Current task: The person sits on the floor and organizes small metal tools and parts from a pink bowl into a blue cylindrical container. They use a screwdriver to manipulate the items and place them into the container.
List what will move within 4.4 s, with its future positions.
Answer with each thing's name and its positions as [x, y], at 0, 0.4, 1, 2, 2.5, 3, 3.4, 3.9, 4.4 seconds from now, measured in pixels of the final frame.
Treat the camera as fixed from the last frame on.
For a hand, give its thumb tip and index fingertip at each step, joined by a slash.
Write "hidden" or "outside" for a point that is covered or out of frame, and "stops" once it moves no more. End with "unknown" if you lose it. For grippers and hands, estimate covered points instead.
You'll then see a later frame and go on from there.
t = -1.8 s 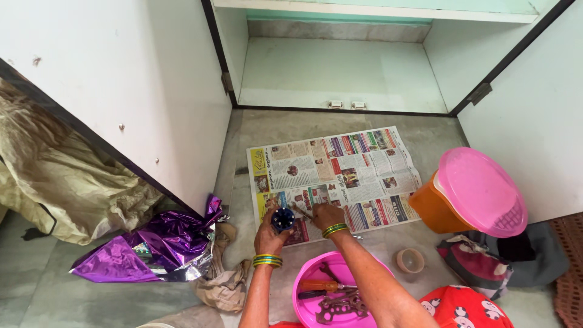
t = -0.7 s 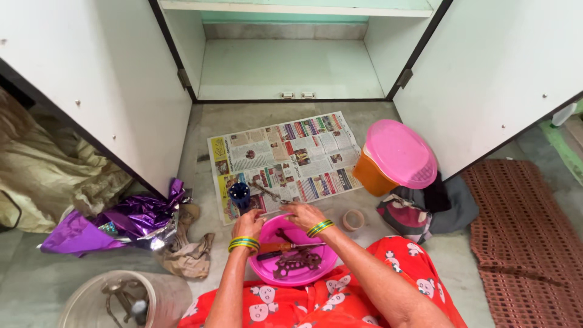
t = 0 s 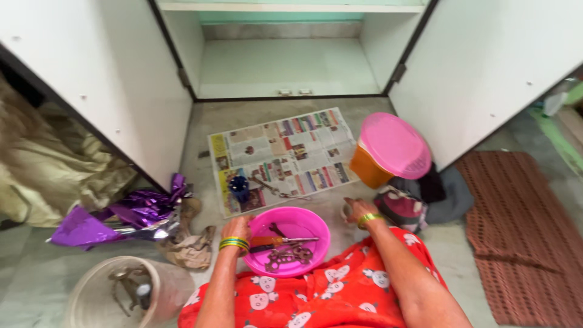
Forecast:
thin silver screwdriver bit: [299, 198] [299, 198] hidden hidden hidden [282, 188] [283, 183] [262, 194] [252, 185]
left hand: [246, 227]/[254, 215] [252, 224]/[252, 219] [246, 229]/[247, 234] [231, 225]/[234, 221] [239, 209]/[222, 188] [246, 205]/[232, 186] [233, 209]/[225, 196] [260, 205]/[262, 202] [250, 200]/[250, 199]
right hand: [347, 222]/[345, 197] [335, 216]/[336, 195] [275, 217]/[275, 209] [278, 196]/[275, 192] [285, 196]/[285, 191] [290, 175]/[285, 171] [292, 169]/[288, 166] [269, 181]/[268, 178] [263, 176]/[259, 170]

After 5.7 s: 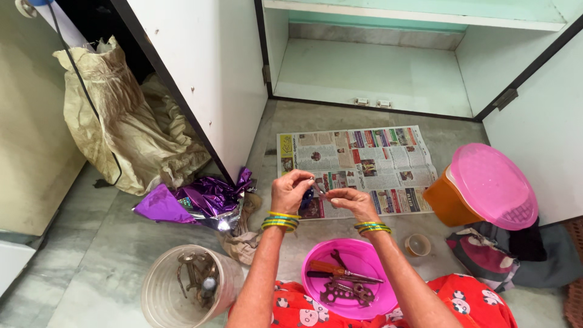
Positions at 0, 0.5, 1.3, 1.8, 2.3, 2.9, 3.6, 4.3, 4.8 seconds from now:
pink plastic bowl: [349, 279] [349, 279] [349, 279] [349, 279] [349, 279] [349, 279] [349, 279] [351, 264] [391, 233]
thin silver screwdriver bit: [318, 189] [307, 184] hidden hidden hidden hidden hidden hidden hidden
left hand: [310, 181]/[310, 178] [301, 179]/[302, 176] [304, 193]/[304, 190] [303, 193]/[305, 190] [301, 195]/[303, 191] [285, 195]/[288, 186] [299, 210]/[296, 211] [321, 237]/[321, 227] [347, 204]/[345, 194]
right hand: [335, 202]/[331, 194] [321, 192]/[317, 186] [324, 200]/[321, 193] [326, 201]/[324, 194] [327, 202]/[324, 196] [329, 201]/[326, 197] [346, 209]/[343, 204] [391, 222]/[386, 213] [495, 203]/[484, 187]

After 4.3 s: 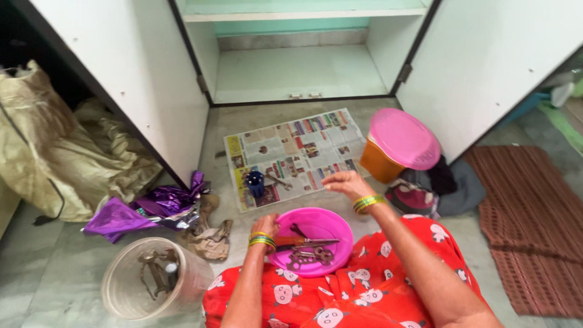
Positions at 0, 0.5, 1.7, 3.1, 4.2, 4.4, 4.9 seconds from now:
pink plastic bowl: [310, 241] [331, 200] [381, 192] [332, 179] [330, 186] stops
left hand: [279, 224]/[278, 216] [290, 183]/[288, 176] [331, 157]/[323, 148] [277, 184]/[277, 180] [295, 198]/[287, 189] stops
right hand: [329, 189]/[324, 184] [388, 144]/[379, 136] [424, 174]/[422, 166] [380, 158]/[370, 159] [366, 178]/[364, 172] [367, 178]/[365, 174] [343, 181]/[339, 176]

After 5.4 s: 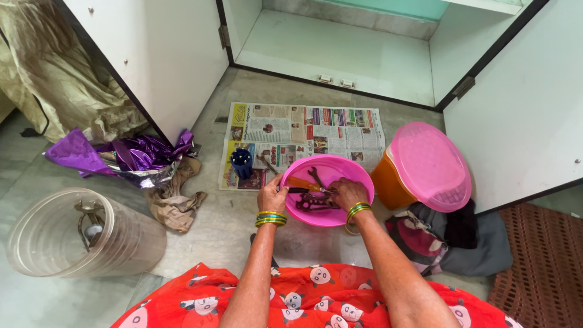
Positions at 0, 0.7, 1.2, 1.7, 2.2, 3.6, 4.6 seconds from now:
long dark metal file: hidden hidden hidden hidden [332, 191] [326, 164] [339, 164]
left hand: [287, 188]/[284, 174] [284, 188]/[280, 175] [285, 186]/[281, 171] [287, 189]/[282, 169] [325, 198]/[327, 188] [316, 186]/[321, 183] [314, 186]/[316, 173]
right hand: [333, 197]/[332, 189] [327, 195]/[327, 192] [333, 190]/[324, 187] [336, 190]/[329, 187] [345, 185]/[339, 188] [346, 172]/[339, 165] [368, 145]/[364, 143]

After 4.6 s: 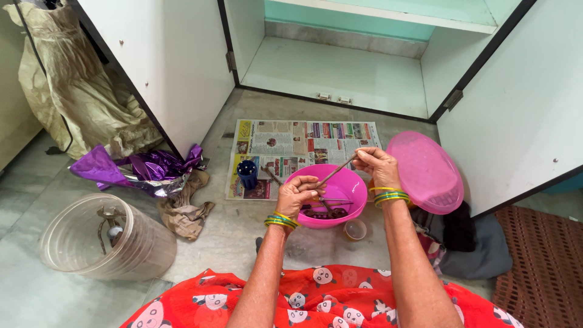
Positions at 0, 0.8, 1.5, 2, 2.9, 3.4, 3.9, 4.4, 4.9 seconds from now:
blue cylindrical bit holder: [247, 174] [247, 174] [247, 171] [247, 169] [251, 168] [276, 164] [272, 167] [268, 178] [265, 186]
long dark metal file: [336, 170] [315, 173] [273, 165] [305, 173] [321, 188] hidden hidden hidden hidden
left hand: [314, 192]/[315, 179] [295, 169]/[295, 165] [272, 154]/[273, 151] [253, 181]/[235, 162] [263, 177]/[245, 159] [285, 175]/[270, 153] [282, 178]/[265, 157] [278, 189]/[263, 169] [274, 197]/[259, 177]
right hand: [363, 152]/[359, 151] [342, 177]/[339, 175] [276, 174]/[275, 169] [306, 172]/[305, 172] [319, 191]/[321, 192] [316, 200]/[317, 197] [322, 231]/[322, 231] [324, 244]/[321, 242] [319, 214]/[319, 216]

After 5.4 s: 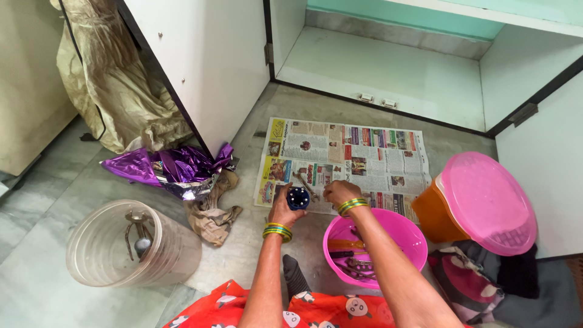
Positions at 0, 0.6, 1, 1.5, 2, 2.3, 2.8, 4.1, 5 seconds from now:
steel open-ended wrench: [306, 185] [306, 182] [330, 185] [377, 191] [382, 228] [377, 245] [371, 253] [364, 260] hidden
left hand: [305, 213]/[289, 184] [276, 202]/[280, 188] [284, 183]/[283, 171] [351, 187]/[349, 174] [353, 220]/[356, 215] [354, 241]/[355, 237] [351, 255]/[352, 251] [349, 259]/[348, 257] [364, 269]/[368, 264]
right hand: [328, 199]/[326, 197] [316, 199]/[320, 193] [329, 185]/[330, 183] [403, 199]/[402, 197] [410, 238]/[407, 232] [400, 246]/[397, 240] [393, 258]/[389, 259] [380, 259]/[376, 262] [397, 254]/[391, 247]

